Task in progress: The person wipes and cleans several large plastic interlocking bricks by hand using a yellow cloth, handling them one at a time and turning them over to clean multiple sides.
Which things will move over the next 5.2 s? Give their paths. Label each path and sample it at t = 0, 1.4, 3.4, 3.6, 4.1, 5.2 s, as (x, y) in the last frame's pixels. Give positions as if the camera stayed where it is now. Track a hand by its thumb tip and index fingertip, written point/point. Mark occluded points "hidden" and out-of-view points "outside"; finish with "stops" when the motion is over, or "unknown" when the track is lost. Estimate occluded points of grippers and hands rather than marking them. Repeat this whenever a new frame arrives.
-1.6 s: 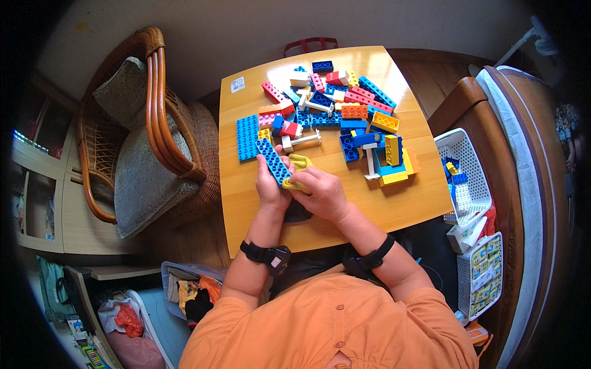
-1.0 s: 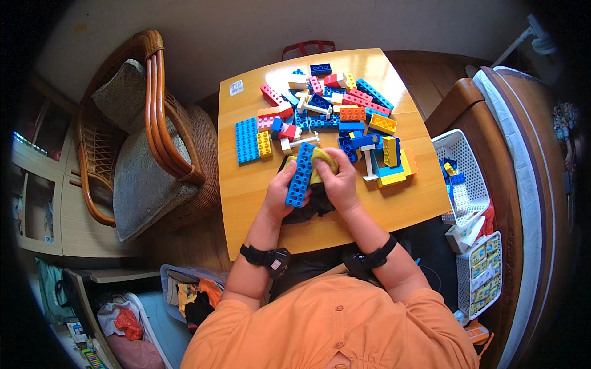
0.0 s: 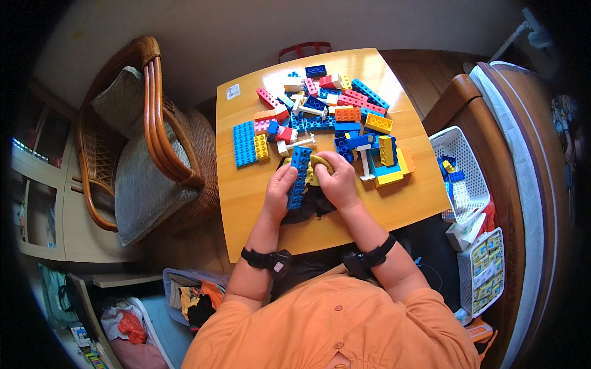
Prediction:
long blue brick: (298, 177) (290, 172) (301, 177) (298, 175) (278, 168) (298, 177)
yellow and dark grey cloth: (315, 184) (304, 187) (315, 184) (312, 188) (298, 189) (310, 190)
left hand: (294, 168)/(305, 167) (284, 163)/(296, 164) (300, 171)/(307, 162) (296, 168)/(302, 158) (263, 160)/(278, 160) (292, 167)/(296, 153)
right hand: (320, 164)/(318, 155) (314, 175)/(309, 168) (319, 161)/(320, 154) (311, 170)/(311, 165) (294, 197)/(292, 191) (308, 172)/(311, 167)

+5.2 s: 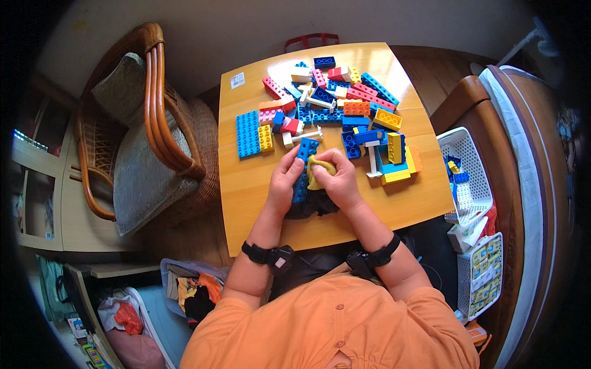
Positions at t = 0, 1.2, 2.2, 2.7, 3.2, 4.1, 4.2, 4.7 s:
long blue brick: (304, 170) (296, 165) (282, 164) (300, 172) (285, 166) (301, 180) stops
yellow and dark grey cloth: (316, 184) (308, 186) (302, 185) (321, 181) (303, 186) (319, 183) stops
left hand: (298, 160)/(302, 146) (283, 152)/(293, 141) (267, 150)/(282, 138) (289, 154)/(301, 148) (269, 149)/(279, 140) (302, 162)/(311, 152) (302, 162)/(312, 152) (289, 160)/(307, 156)
right hand: (314, 166)/(317, 161) (303, 176)/(308, 167) (292, 191)/(296, 180) (325, 150)/(328, 149) (295, 187)/(298, 177) (320, 155)/(325, 152) (321, 155)/(325, 151) (317, 163)/(319, 155)

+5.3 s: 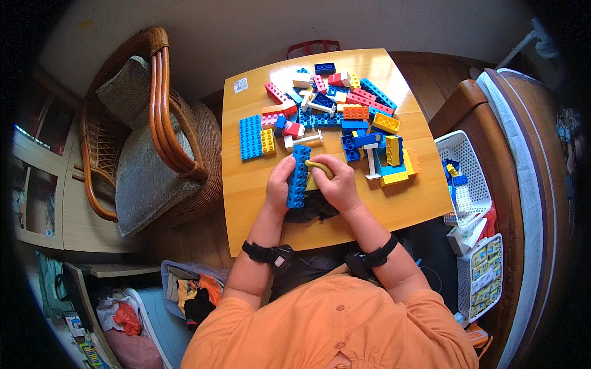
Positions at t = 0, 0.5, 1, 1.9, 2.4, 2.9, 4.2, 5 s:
long blue brick: (298, 176) (294, 173) (289, 170) (301, 161) (468, 174) (457, 181) stops
yellow and dark grey cloth: (314, 186) (310, 187) (303, 188) (317, 194) (317, 194) (317, 194) (314, 168) (302, 176)
orange and yellow brick stack: (412, 161) (412, 161) (412, 161) (412, 161) (412, 161) (412, 161) (285, 167) (294, 169)
left hand: (289, 159)/(303, 157) (283, 159)/(298, 161) (276, 154)/(291, 156) (292, 167)/(294, 144) (313, 170)/(319, 155) (310, 167)/(316, 156) (274, 159)/(284, 145) (282, 155)/(290, 141)
right hand: (314, 169)/(314, 160) (312, 173)/(310, 165) (299, 194)/(296, 186) (304, 184)/(310, 154) (465, 183)/(474, 172) (422, 175)/(422, 148) (345, 136)/(344, 129) (302, 168)/(304, 154)

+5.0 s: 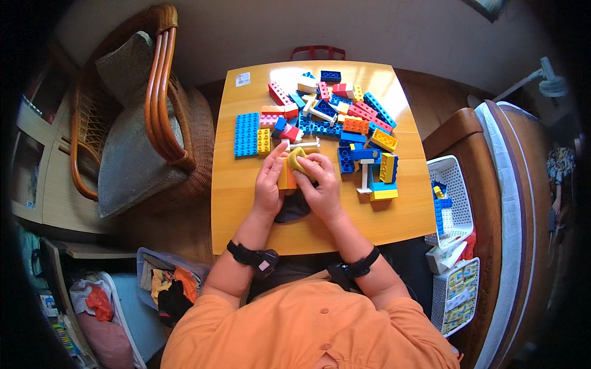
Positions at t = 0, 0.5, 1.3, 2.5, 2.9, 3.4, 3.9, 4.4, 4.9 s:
orange and yellow brick stack: (287, 173) (288, 173) (276, 168) (284, 180) (272, 171) (288, 163) (279, 162) (284, 173) (287, 170)
left hand: (277, 158)/(287, 145) (287, 163)/(292, 154) (262, 154)/(274, 145) (273, 158)/(291, 152) (255, 157)/(276, 151) (275, 157)/(283, 149) (257, 154)/(276, 151) (276, 159)/(283, 151) (283, 162)/(291, 150)
right hand: (297, 174)/(300, 160) (300, 175)/(303, 162) (297, 189)/(294, 181) (301, 175)/(305, 163) (286, 196)/(287, 184) (306, 171)/(313, 161) (295, 188)/(295, 179) (308, 172)/(312, 163) (302, 176)/(304, 167)

